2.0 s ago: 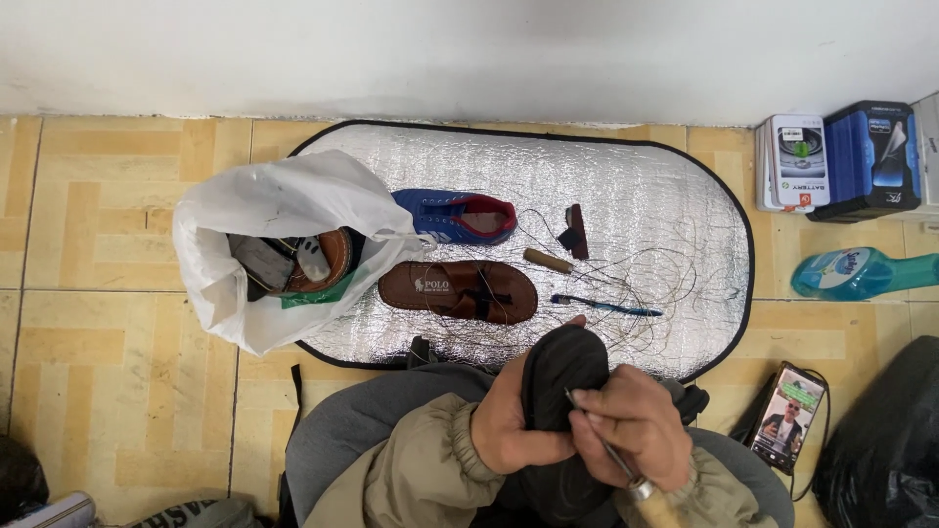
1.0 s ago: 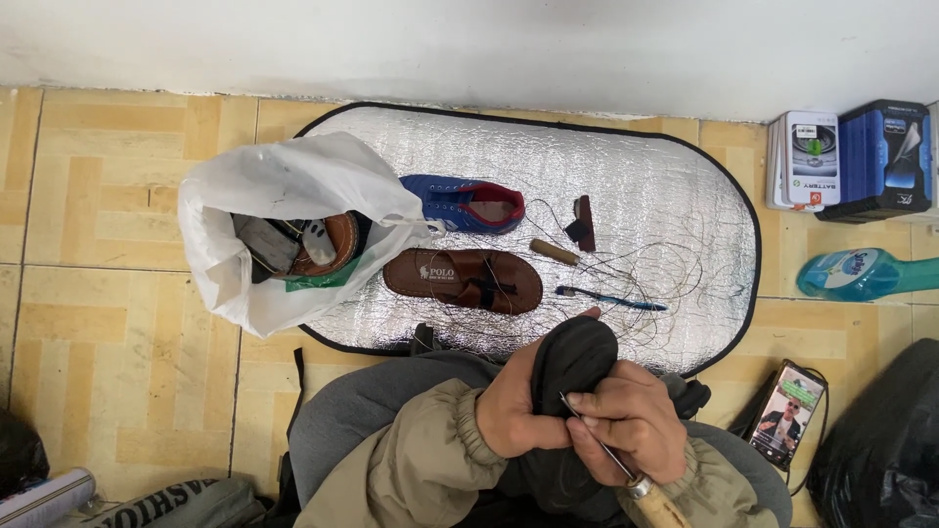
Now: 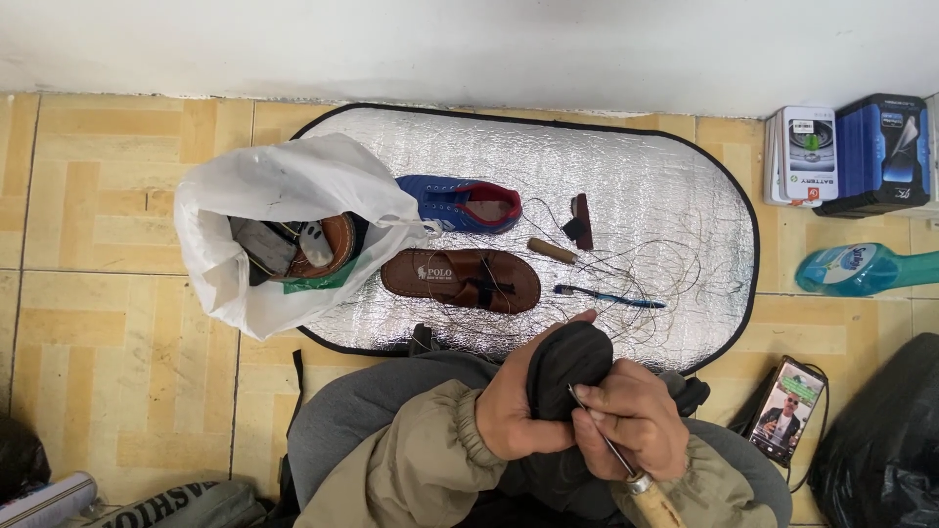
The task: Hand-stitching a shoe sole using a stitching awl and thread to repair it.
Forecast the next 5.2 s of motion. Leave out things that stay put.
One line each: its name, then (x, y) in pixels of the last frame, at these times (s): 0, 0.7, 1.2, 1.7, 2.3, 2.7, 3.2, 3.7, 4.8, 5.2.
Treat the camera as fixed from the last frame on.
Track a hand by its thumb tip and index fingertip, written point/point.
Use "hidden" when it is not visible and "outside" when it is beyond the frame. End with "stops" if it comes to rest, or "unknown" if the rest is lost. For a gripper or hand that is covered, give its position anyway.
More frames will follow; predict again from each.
long wooden-handled carving tool: (640, 483) (645, 486) (656, 472) (636, 482) (646, 475) (661, 463) (673, 478) (663, 475) (692, 455) (673, 474)
right hand: (579, 413)/(597, 427) (570, 409)/(594, 424) (601, 393)/(618, 406) (578, 413)/(600, 425) (574, 405)/(598, 416) (603, 391)/(620, 403) (610, 405)/(628, 411) (604, 395)/(619, 407) (627, 379)/(639, 388) (611, 400)/(626, 410)

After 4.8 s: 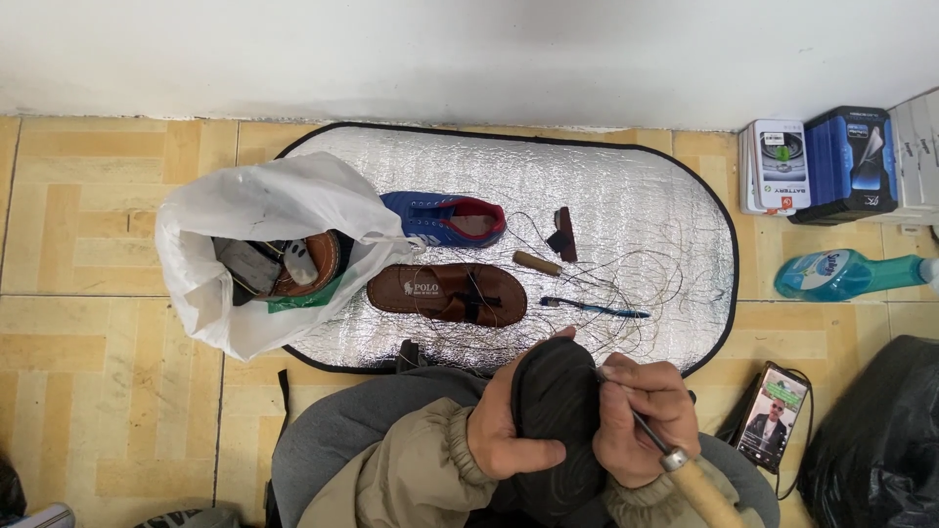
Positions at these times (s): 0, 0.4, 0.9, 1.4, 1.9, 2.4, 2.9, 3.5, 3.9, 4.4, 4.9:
long wooden-handled carving tool: (673, 461) (655, 480) (645, 484) (641, 491) (631, 485) (636, 488) (626, 492) (641, 487) (645, 493) (635, 491) (630, 475)
right hand: (609, 387)/(621, 396) (594, 408)/(608, 418) (583, 418)/(599, 421) (578, 420)/(599, 433) (572, 416)/(591, 425) (570, 418)/(591, 431) (562, 425)/(580, 433) (590, 414)/(607, 431) (592, 424)/(609, 438) (591, 420)/(609, 430) (587, 399)/(602, 413)

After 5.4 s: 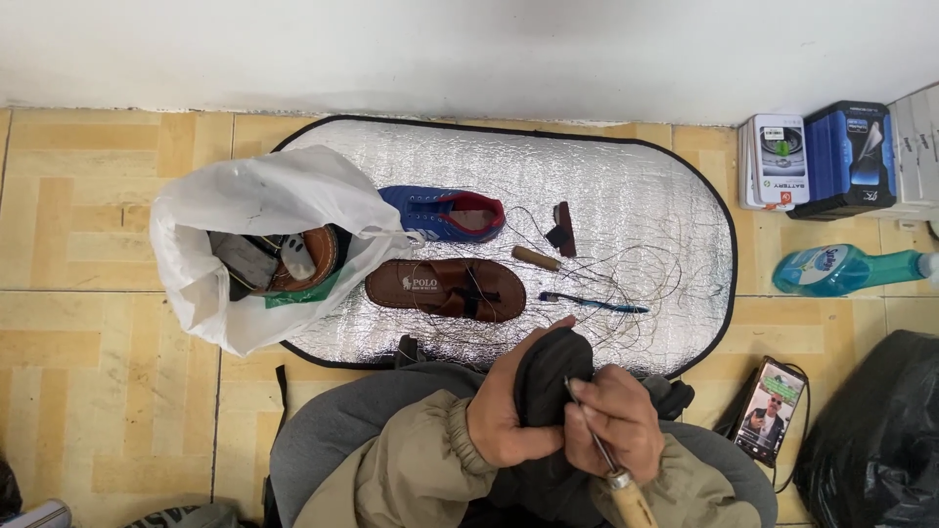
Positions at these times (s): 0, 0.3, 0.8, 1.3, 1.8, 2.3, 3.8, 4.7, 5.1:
long wooden-handled carving tool: (619, 480) (638, 485) (617, 480) (612, 497) (622, 502) (641, 474) (647, 476) (647, 479) (690, 438)
right hand: (571, 408)/(588, 421) (595, 414)/(605, 418) (571, 408)/(588, 422) (552, 432)/(571, 438) (554, 437)/(571, 443) (559, 420)/(588, 427) (566, 411)/(600, 431) (585, 400)/(613, 432) (624, 370)/(642, 395)

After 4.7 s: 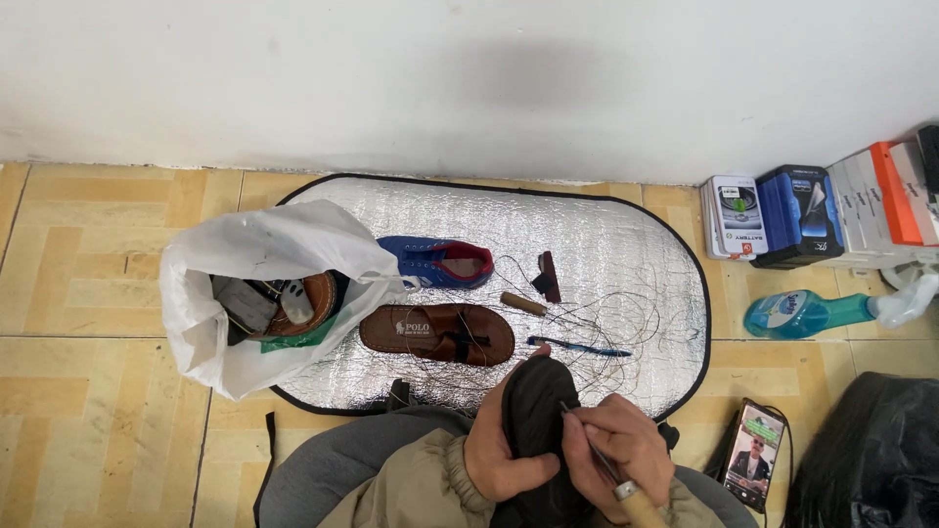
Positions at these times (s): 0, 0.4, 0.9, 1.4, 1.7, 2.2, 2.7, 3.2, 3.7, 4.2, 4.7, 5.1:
long wooden-handled carving tool: (627, 490) (665, 455) (589, 500) (590, 490) (650, 475) (620, 476) (608, 488) (585, 516) (599, 514) (608, 501) (594, 519) (595, 525)
left hand: (559, 451)/(542, 349) (554, 459)/(539, 360) (550, 449)/(540, 349) (549, 446)/(537, 346) (547, 443)/(532, 343) (496, 394)/(540, 344) (494, 396)/(536, 368) (495, 391)/(534, 363) (488, 386)/(541, 344) (496, 392)/(553, 356) stops
right hand: (569, 419)/(595, 448) (604, 395)/(621, 417) (548, 436)/(571, 453) (539, 450)/(569, 463) (577, 419)/(598, 426) (562, 410)/(582, 423) (543, 424)/(567, 439) (519, 458)/(545, 467) (528, 458)/(548, 464) (538, 437)/(560, 453) (525, 449)/(550, 464) (529, 459)/(552, 469)

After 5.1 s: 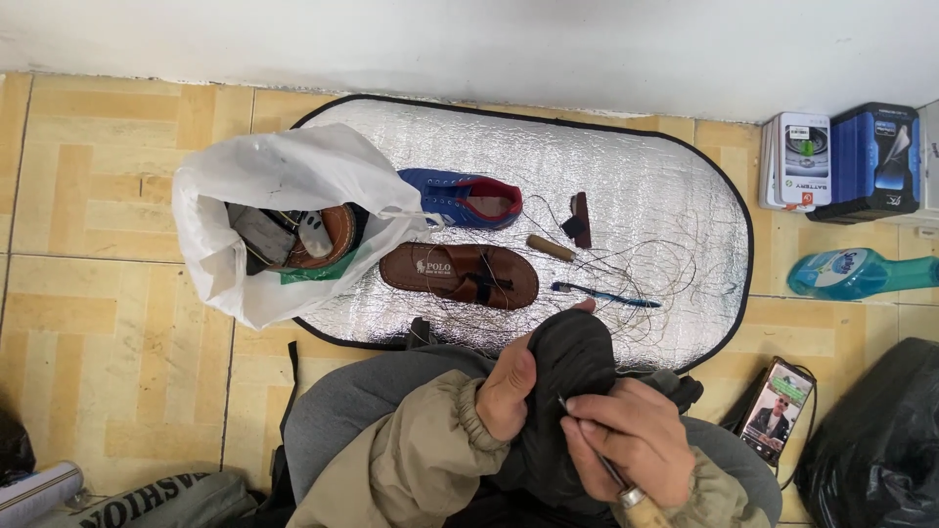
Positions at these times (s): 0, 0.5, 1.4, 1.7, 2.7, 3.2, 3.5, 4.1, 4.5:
long wooden-handled carving tool: (631, 497) (691, 464) (606, 498) (693, 439) (654, 474) (684, 453) (677, 458) (659, 462) (648, 478)
left hand: (526, 353)/(586, 314) (531, 355)/(586, 311) (522, 345)/(582, 310) (531, 352)/(588, 307) (524, 351)/(582, 321) (533, 346)/(584, 354) (534, 350)/(586, 353) (533, 346)/(590, 347) (531, 348)/(579, 360)
right hand: (562, 422)/(587, 436) (606, 403)/(628, 414) (557, 419)/(584, 433) (610, 386)/(631, 394) (584, 399)/(606, 416) (611, 395)/(640, 408) (606, 392)/(637, 412) (591, 393)/(618, 412) (574, 411)/(603, 429)

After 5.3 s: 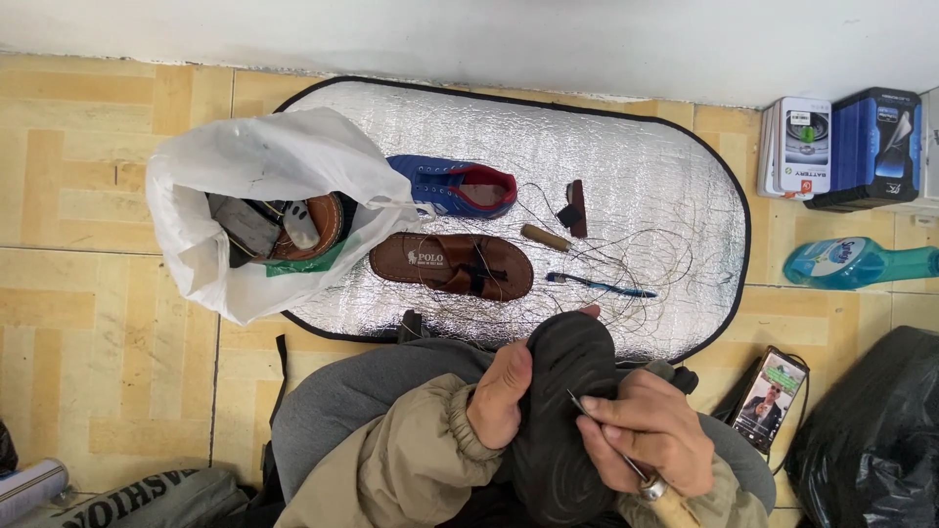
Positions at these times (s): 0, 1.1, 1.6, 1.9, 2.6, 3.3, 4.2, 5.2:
black-soled sandal: (562, 418) (565, 417) (569, 413) (573, 412) (577, 409) (573, 412) (573, 400) (588, 390)
long wooden-handled carving tool: (653, 487) (657, 477) (664, 483) (659, 473) (657, 489) (655, 491) (873, 450) (913, 492)
left hand: (525, 347)/(584, 345) (523, 348)/(575, 336) (507, 359)/(560, 342) (518, 350)/(573, 333) (529, 348)/(590, 317) (504, 339)/(561, 290) (506, 331)/(566, 282) (546, 329)/(581, 280)
right hand: (576, 416)/(610, 435) (589, 405)/(618, 425) (592, 406)/(624, 426) (594, 406)/(614, 411) (589, 413)/(614, 429) (574, 426)/(610, 446) (886, 378)/(831, 376) (895, 460)/(897, 434)

